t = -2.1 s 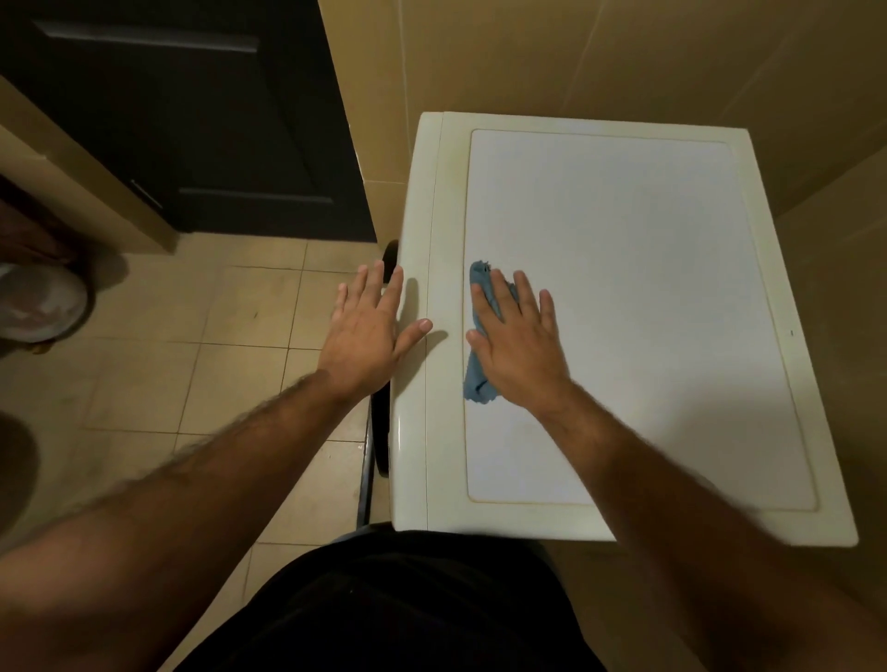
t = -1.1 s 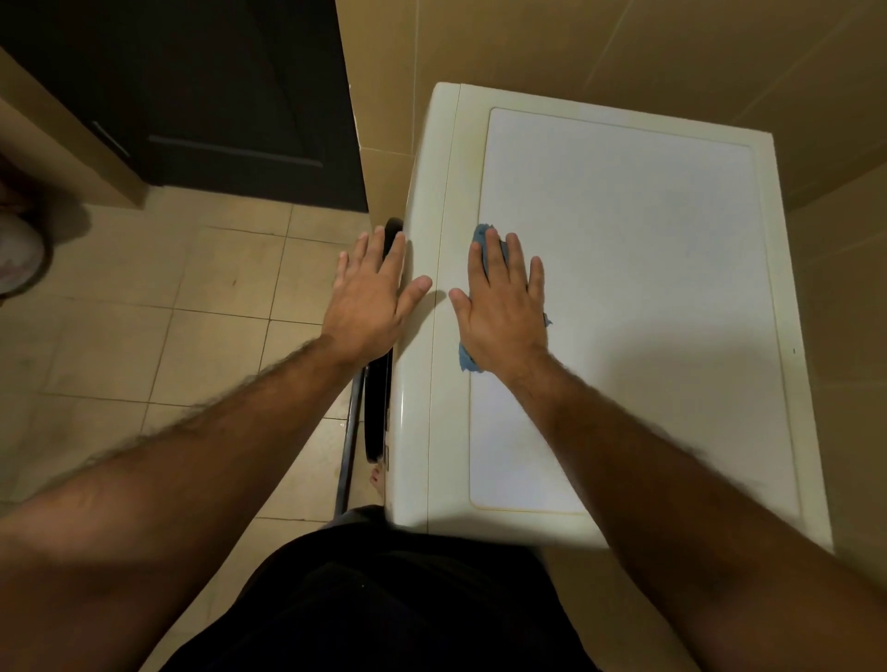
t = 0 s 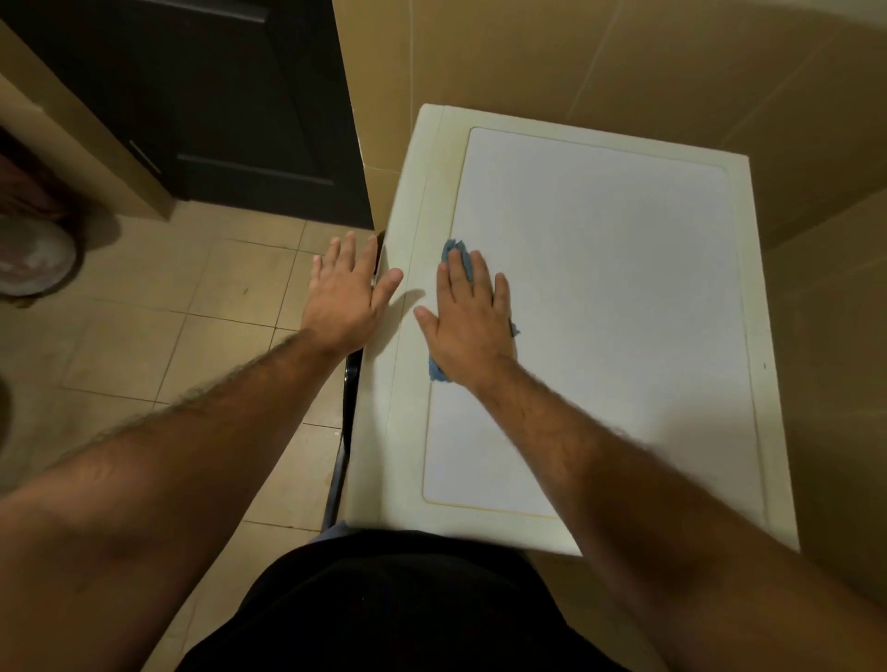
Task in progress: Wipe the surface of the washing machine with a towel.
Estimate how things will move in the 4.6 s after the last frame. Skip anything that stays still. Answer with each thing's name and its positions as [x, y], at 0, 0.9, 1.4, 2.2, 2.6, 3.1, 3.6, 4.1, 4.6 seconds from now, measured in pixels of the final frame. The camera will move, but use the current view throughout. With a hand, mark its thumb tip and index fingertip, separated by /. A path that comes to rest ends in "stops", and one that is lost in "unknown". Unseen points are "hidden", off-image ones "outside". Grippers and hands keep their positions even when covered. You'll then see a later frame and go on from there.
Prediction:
small blue towel: [455, 310] [568, 314] [600, 323] [647, 327] [715, 343] [737, 371] [734, 303] [724, 282] [711, 268]
left hand: [395, 270]/[368, 235] [456, 307]/[414, 261] [497, 318]/[451, 269] [577, 334]/[524, 280] [602, 332]/[559, 279] [607, 327]/[560, 275] [595, 308]/[547, 262] [591, 305]/[541, 256] [572, 264]/[520, 225]
right hand: [420, 305]/[450, 258] [547, 312]/[564, 270] [580, 323]/[595, 278] [621, 326]/[647, 286] [694, 336]/[716, 295] [717, 360]/[741, 319] [720, 293]/[745, 260] [710, 272]/[736, 243] [693, 255]/[727, 227]

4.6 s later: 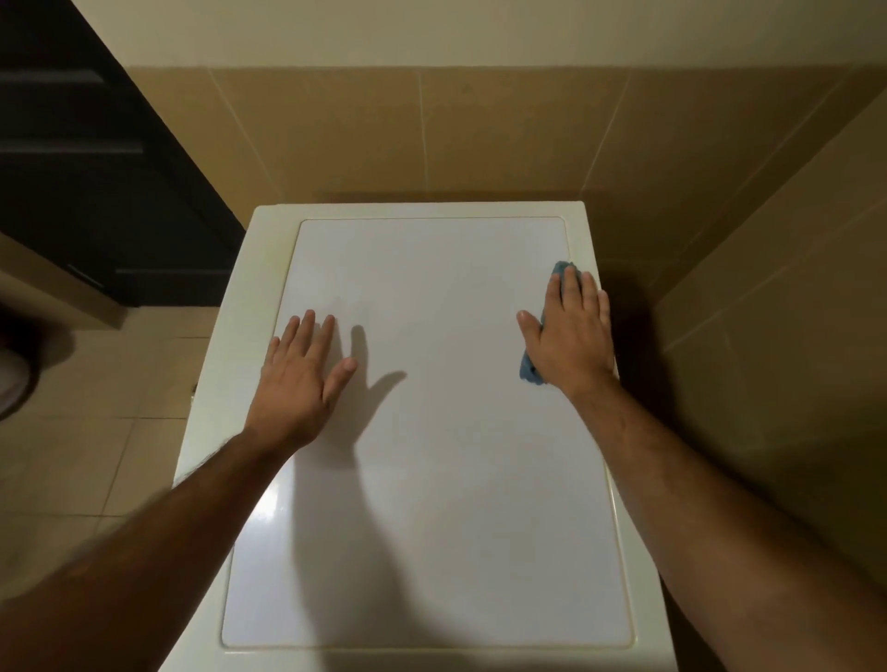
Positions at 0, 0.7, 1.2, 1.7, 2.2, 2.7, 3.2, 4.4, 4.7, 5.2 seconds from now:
small blue towel: [552, 323] [509, 303] [468, 306] [434, 326] [365, 350] [278, 328] [287, 282] [321, 227] [374, 227] [469, 227]
left hand: [351, 357]/[327, 315] [294, 354]/[274, 314] [240, 343]/[223, 307] [208, 338]/[195, 302] [177, 338]/[176, 305] [183, 324]/[183, 292] [183, 310]/[180, 282] [251, 243]/[245, 212] [293, 249]/[284, 216] [395, 244]/[375, 215]
right hand: [525, 314]/[561, 279] [476, 293]/[515, 264] [438, 295]/[480, 269] [410, 315]/[442, 285] [342, 344]/[369, 307] [234, 322]/[282, 284] [254, 276]/[286, 239] [313, 186]/[340, 214] [374, 186]/[389, 206] [472, 194]/[485, 204]

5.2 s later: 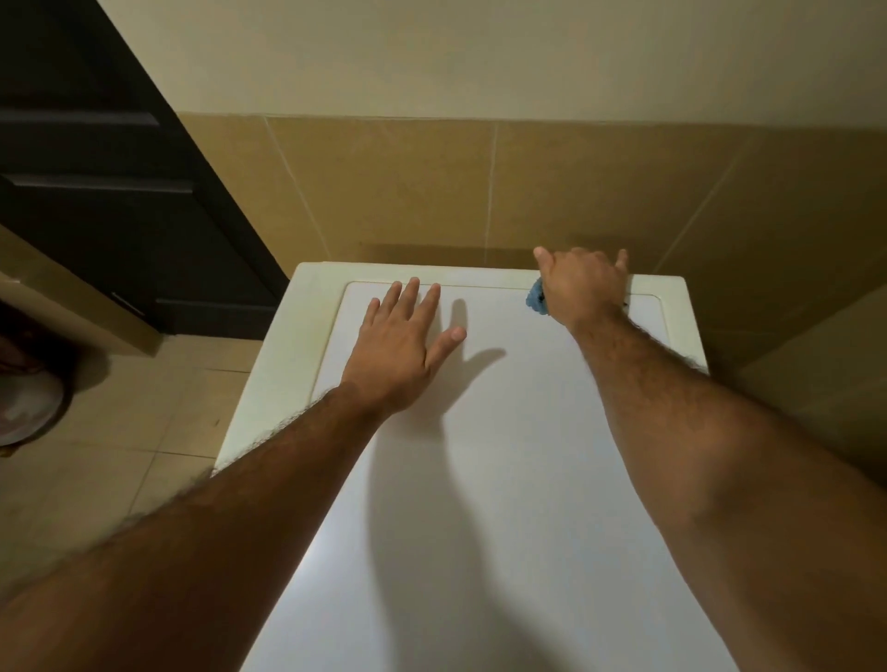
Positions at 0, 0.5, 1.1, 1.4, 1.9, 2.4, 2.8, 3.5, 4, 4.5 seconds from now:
small blue towel: [538, 296] [621, 305] [639, 351] [641, 372] [439, 373] [611, 376] [644, 419] [321, 451] [653, 476] [587, 648]
left hand: [459, 328]/[433, 285] [492, 351]/[462, 301] [504, 389]/[471, 329] [478, 398]/[446, 334] [384, 412]/[360, 350] [353, 434]/[328, 371] [274, 485]/[265, 413] [174, 501]/[184, 425] [195, 549]/[201, 457] outside/[202, 562]
right hand: [546, 261]/[558, 270] [639, 296]/[639, 275] [618, 338]/[642, 301] [618, 356]/[649, 315] [407, 365]/[431, 321] [593, 381]/[597, 343] [623, 408]/[661, 372] [296, 445]/[316, 391] [642, 476]/[664, 434] [553, 641]/[598, 575]

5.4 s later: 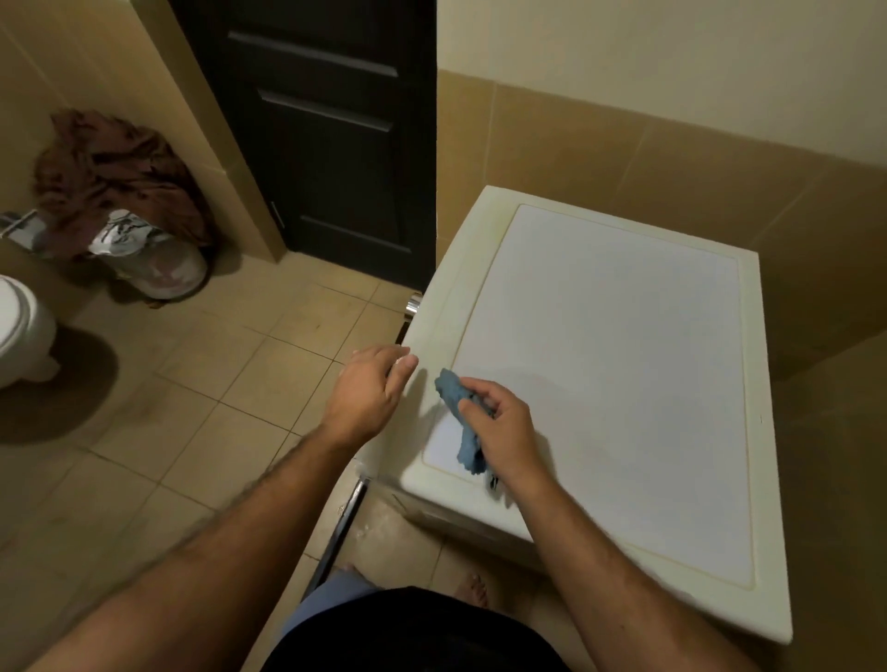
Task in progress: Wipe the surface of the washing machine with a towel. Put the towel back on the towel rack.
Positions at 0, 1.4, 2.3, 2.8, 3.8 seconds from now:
small blue towel: [464, 420] [6, 297] outside outside outside
left hand: [414, 354]/[408, 350] outside outside outside outside
right hand: [460, 402]/[458, 384] [22, 265]/[47, 251] outside outside outside

